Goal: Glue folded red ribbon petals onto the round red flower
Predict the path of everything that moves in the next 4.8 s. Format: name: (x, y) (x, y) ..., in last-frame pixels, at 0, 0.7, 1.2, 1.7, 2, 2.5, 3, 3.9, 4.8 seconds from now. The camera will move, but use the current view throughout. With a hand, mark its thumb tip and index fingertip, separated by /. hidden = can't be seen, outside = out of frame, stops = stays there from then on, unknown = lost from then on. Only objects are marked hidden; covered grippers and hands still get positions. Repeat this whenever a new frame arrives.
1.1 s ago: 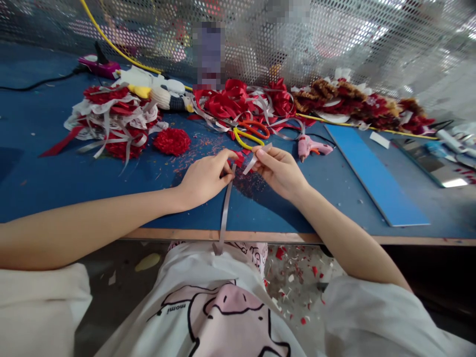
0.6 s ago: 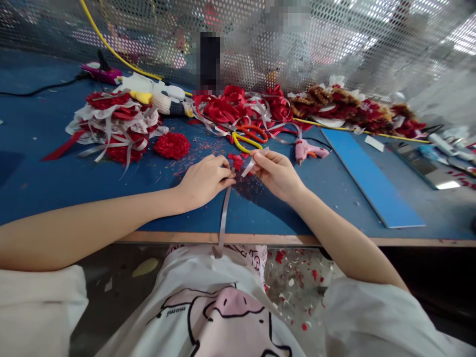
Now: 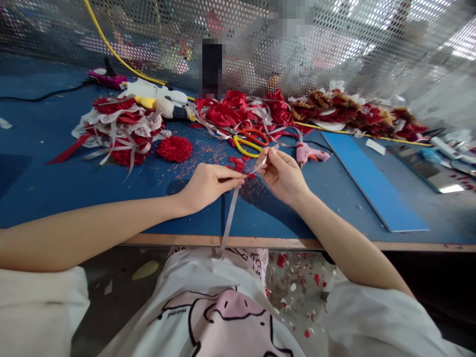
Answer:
left hand: (243, 181)/(246, 178) (243, 172)/(240, 168) (248, 175)/(245, 171) (249, 182)/(245, 182) (249, 180)/(249, 185) (251, 185)/(247, 191) (247, 185)/(241, 190) (246, 179)/(244, 187) (251, 179)/(248, 183)
right hand: (270, 149)/(263, 153) (244, 169)/(246, 162) (243, 169)/(246, 167) (249, 165)/(251, 166) (252, 160)/(253, 166) (251, 161)/(253, 165) (248, 164)/(251, 169) (243, 170)/(246, 172) (246, 170)/(248, 175)

